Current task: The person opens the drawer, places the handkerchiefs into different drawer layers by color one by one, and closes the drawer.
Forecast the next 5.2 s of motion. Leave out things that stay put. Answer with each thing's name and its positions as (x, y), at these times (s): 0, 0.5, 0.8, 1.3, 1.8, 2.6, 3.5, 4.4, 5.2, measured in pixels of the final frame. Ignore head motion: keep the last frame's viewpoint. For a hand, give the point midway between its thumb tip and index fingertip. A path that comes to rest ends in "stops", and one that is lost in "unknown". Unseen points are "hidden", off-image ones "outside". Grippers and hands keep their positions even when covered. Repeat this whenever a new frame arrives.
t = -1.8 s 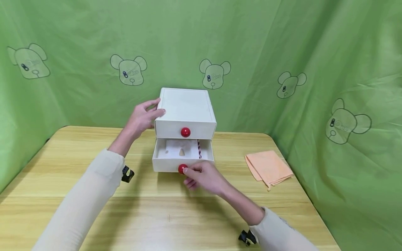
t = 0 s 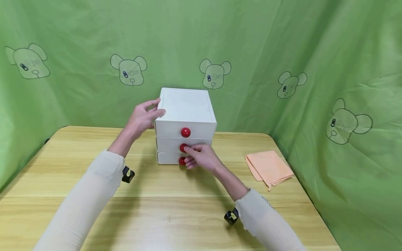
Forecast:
right hand: (194, 152) (195, 152) (195, 155) (196, 161) (192, 160) (190, 161) (190, 162) (190, 164) (190, 167)

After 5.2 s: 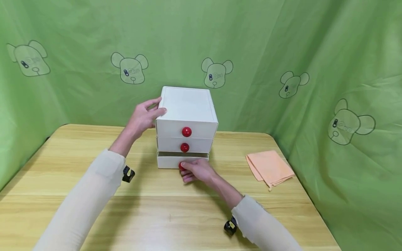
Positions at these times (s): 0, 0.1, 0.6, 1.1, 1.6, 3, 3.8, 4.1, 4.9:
white drawer with red knob: (182, 161) (182, 162) (182, 166) (182, 170) (182, 170) (181, 172) (182, 176) stops
right hand: (191, 167) (191, 167) (191, 174) (191, 181) (191, 182) (188, 183) (191, 192) (191, 195) (193, 201)

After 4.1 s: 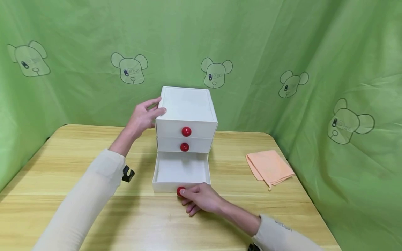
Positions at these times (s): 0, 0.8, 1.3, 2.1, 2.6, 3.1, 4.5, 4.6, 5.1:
right hand: (191, 195) (192, 200) (201, 183) (241, 142) (262, 134) (279, 140) (286, 160) stops

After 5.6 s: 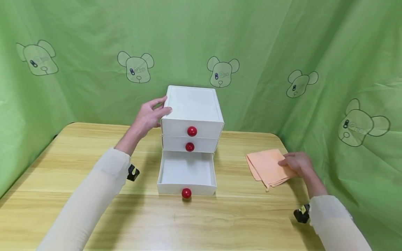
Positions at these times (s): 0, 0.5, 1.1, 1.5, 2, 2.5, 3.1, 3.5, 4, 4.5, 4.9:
folded orange handkerchief: (270, 167) (262, 160) (252, 153) (244, 152) (232, 153) (219, 151) (204, 155) (203, 165) (205, 166) (202, 169) (199, 168)
right hand: (291, 158) (280, 149) (269, 141) (260, 139) (246, 139) (232, 138) (217, 143) (220, 153) (222, 157) (214, 161) (211, 161)

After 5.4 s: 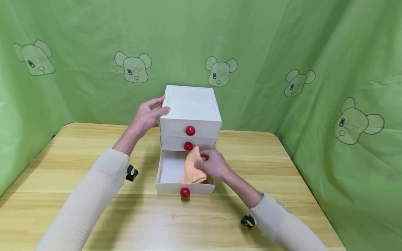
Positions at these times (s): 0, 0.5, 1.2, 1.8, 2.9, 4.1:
folded orange handkerchief: (193, 168) (189, 168) (172, 165) (181, 167) (184, 168) (186, 162)
right hand: (204, 162) (199, 161) (187, 156) (202, 164) (208, 161) (199, 197)

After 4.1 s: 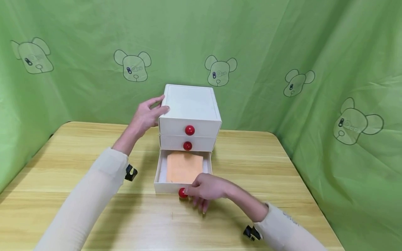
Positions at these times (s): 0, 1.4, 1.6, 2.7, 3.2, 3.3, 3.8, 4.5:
white drawer with red knob: (183, 185) (186, 170) (186, 168) (186, 156) (186, 156) (186, 156) (185, 155) hidden
right hand: (198, 197) (197, 182) (197, 178) (196, 164) stops

